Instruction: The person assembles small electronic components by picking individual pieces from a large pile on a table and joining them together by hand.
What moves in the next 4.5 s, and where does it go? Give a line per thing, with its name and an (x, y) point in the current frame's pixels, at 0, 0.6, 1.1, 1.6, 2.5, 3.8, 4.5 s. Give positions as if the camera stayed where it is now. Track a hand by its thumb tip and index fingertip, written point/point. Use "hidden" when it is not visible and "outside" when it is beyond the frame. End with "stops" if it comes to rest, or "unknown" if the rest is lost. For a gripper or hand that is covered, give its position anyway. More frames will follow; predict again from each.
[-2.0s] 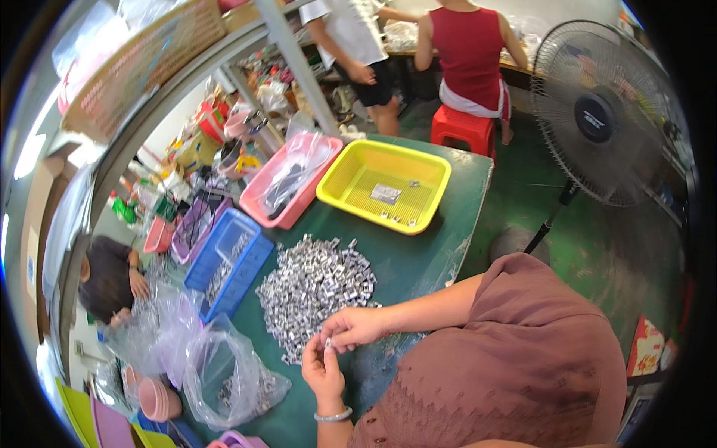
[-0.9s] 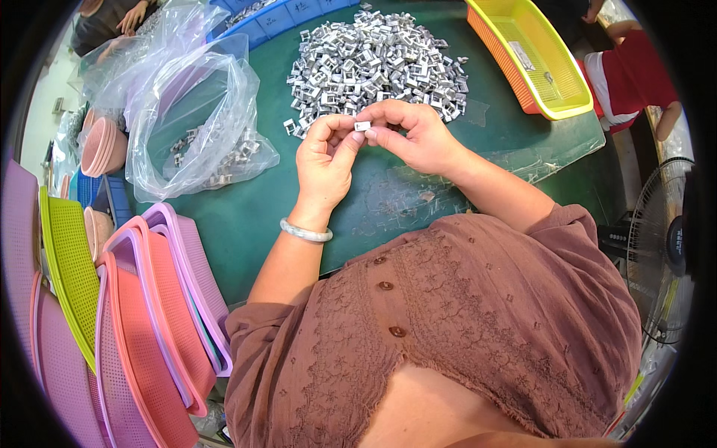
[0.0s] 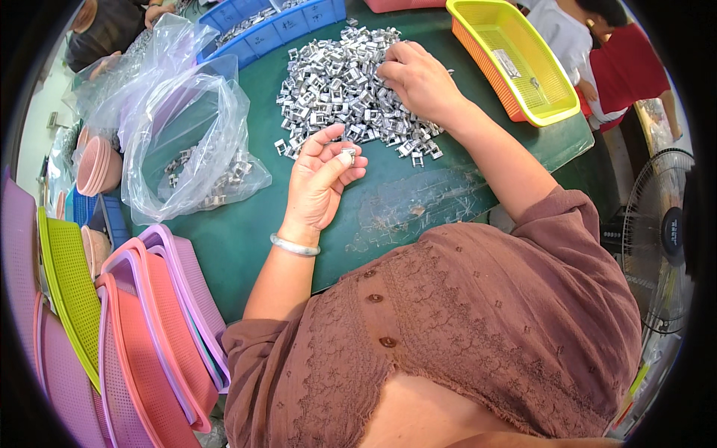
small silver metal clip: hidden (352, 139) (345, 146) (339, 153) hidden hidden hidden
small silver metal clip: hidden hidden hidden hidden hidden (352, 146) (341, 159)
handful of silver metal clips: hidden hidden (324, 161) (324, 160) hidden hidden (345, 173)
right hand: (390, 78)/(385, 75) (362, 144)/(355, 130) (368, 148)/(350, 127) (380, 109)/(375, 100) (357, 114)/(361, 105) (365, 143)/(354, 133) (356, 81)/(361, 72)

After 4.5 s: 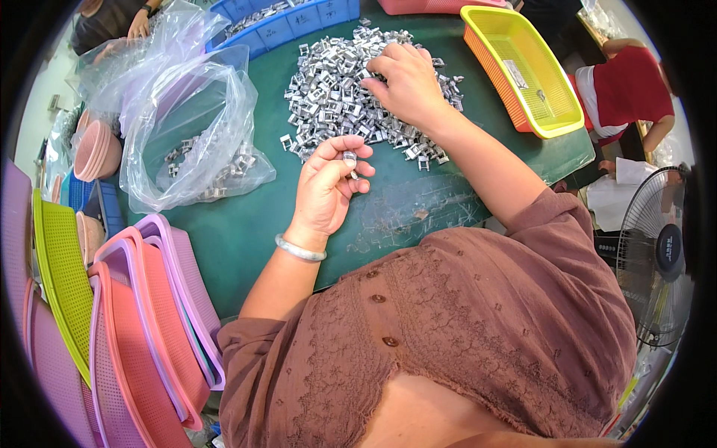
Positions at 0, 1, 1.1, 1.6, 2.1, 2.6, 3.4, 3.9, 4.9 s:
small silver metal clip: hidden hidden hidden hidden hidden (359, 92) (358, 145) (352, 148) hidden
left hand: (350, 160)/(359, 141) (340, 144)/(355, 149) (341, 144)/(355, 149) (347, 148)/(354, 144) (352, 151)/(360, 140) (343, 155)/(355, 137) (349, 149)/(354, 148) (349, 154)/(346, 150) (333, 144)/(351, 142)
right hand: (368, 81)/(374, 72) (374, 148)/(345, 108) (374, 149)/(345, 108) (378, 136)/(355, 106) (362, 85)/(346, 81) (366, 91)/(360, 87) (370, 145)/(360, 139) (383, 117)/(376, 112) (370, 134)/(347, 102)

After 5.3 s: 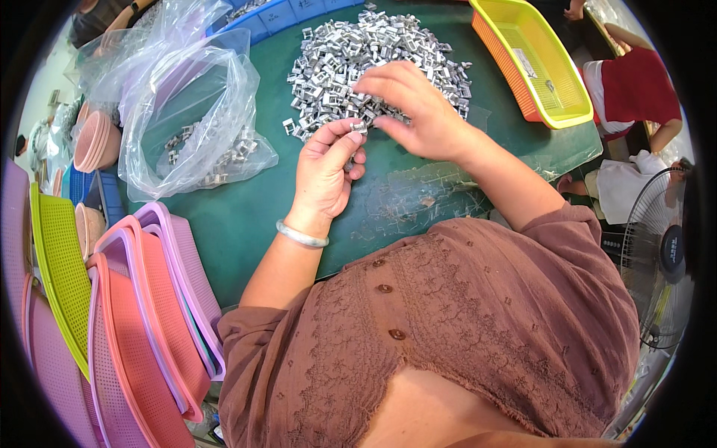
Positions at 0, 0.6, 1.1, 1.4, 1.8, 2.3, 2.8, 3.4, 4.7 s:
small silver metal clip: (358, 127) (360, 146) hidden hidden hidden hidden hidden hidden hidden
small silver metal clip: hidden hidden (354, 92) (358, 125) (355, 126) hidden hidden hidden hidden
small silver metal clip: hidden hidden hidden hidden hidden hidden (364, 73) (363, 128) hidden
left hand: (355, 137)/(356, 125) (348, 139)/(357, 128) (343, 130)/(355, 125) (345, 128)/(354, 128) (355, 134)/(360, 126) (336, 134)/(347, 130) (344, 139)/(354, 130) (350, 131)/(360, 128) (333, 129)/(343, 125)
right hand: (383, 114)/(361, 86) (360, 45)/(360, 32) (361, 99)/(355, 87) (370, 135)/(352, 106) (383, 121)/(363, 93) (378, 39)/(376, 27) (372, 78)/(364, 50) (376, 133)/(353, 94) (365, 102)/(368, 90)

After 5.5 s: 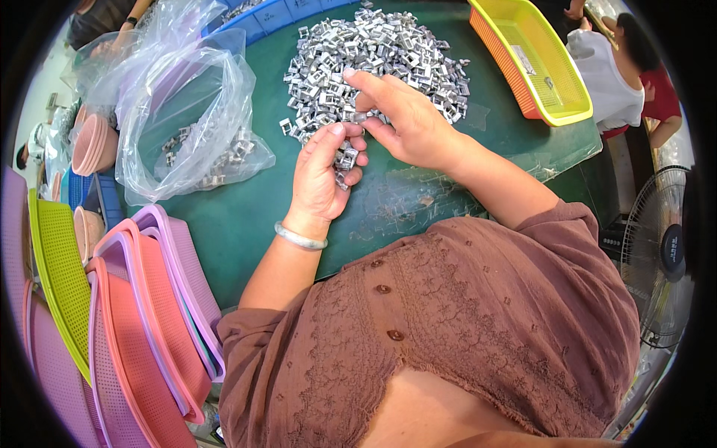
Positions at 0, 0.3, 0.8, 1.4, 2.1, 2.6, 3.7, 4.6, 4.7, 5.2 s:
small silver metal clip: (361, 116) (357, 126) (354, 130) (359, 134) (362, 132) (526, 54) (545, 79) hidden hidden hidden
handful of silver metal clips: (344, 162) (345, 165) (346, 165) (346, 166) (349, 169) (315, 151) hidden hidden hidden hidden
small silver metal clip: hidden hidden hidden hidden hidden hidden hidden (436, 108) (435, 111) (415, 135)
left hand: (334, 127)/(353, 131) (339, 126)/(352, 132) (340, 128)/(353, 134) (337, 128)/(354, 138) (347, 131)/(356, 139) (300, 113)/(317, 126) (192, 106)/(186, 105) (388, 148)/(391, 146) (392, 149)/(394, 146) (401, 135)/(413, 141)
right hand: (371, 120)/(348, 75) (372, 131)/(345, 76) (369, 138)/(339, 82) (378, 138)/(342, 91) (375, 139)/(350, 84) (529, 57)/(526, 46) (552, 88)/(554, 58) (442, 116)/(441, 105) (440, 119)/(439, 110) (425, 142)/(424, 131)

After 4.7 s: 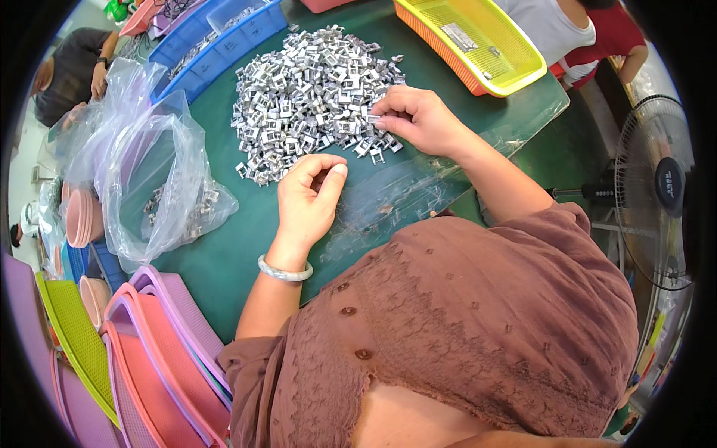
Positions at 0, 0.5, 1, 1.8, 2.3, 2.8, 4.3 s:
small silver metal clip: (375, 119) (357, 149) (355, 153) (353, 180) hidden hidden hidden
small silver metal clip: hidden hidden hidden (368, 124) (352, 153) (342, 174) hidden
left hand: (340, 168)/(342, 164) (343, 153)/(357, 155) (348, 159)/(354, 146) (348, 166)/(360, 155) (350, 162)/(355, 150) (339, 175)/(349, 154) unknown
right hand: (382, 125)/(379, 117) (368, 154)/(364, 143) (398, 112)/(392, 101) (377, 130)/(375, 121) (380, 139)/(371, 128) (386, 127)/(379, 119) (382, 136)/(376, 129)

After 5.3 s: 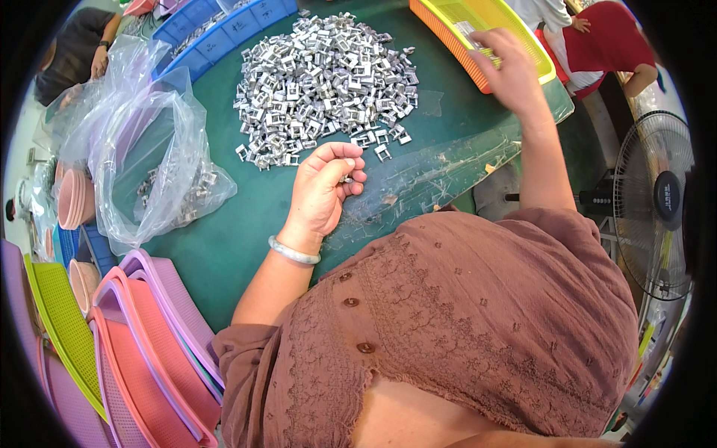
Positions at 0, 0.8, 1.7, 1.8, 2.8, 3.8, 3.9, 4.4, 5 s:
small silver metal clip: (475, 43) (500, 52) stops
handful of silver metal clips: (345, 179) (344, 177) (339, 176) (339, 176) (334, 166) (344, 183) (345, 183) (348, 179) (341, 175)
left hand: (349, 161)/(356, 152) (341, 146)/(349, 145) (335, 145)/(347, 148) (335, 145)/(347, 148) (324, 150)/(338, 139) (346, 153)/(357, 161) (348, 153)/(356, 159) (348, 156)/(358, 149) (333, 150)/(347, 154)
right hand: (467, 54)/(469, 43) (365, 147)/(354, 129) (361, 152)/(337, 118) (362, 151)/(339, 118) (368, 152)/(363, 141) (369, 156)/(358, 148) (371, 155)/(361, 146) (385, 144)/(367, 126) (391, 156)/(389, 148)

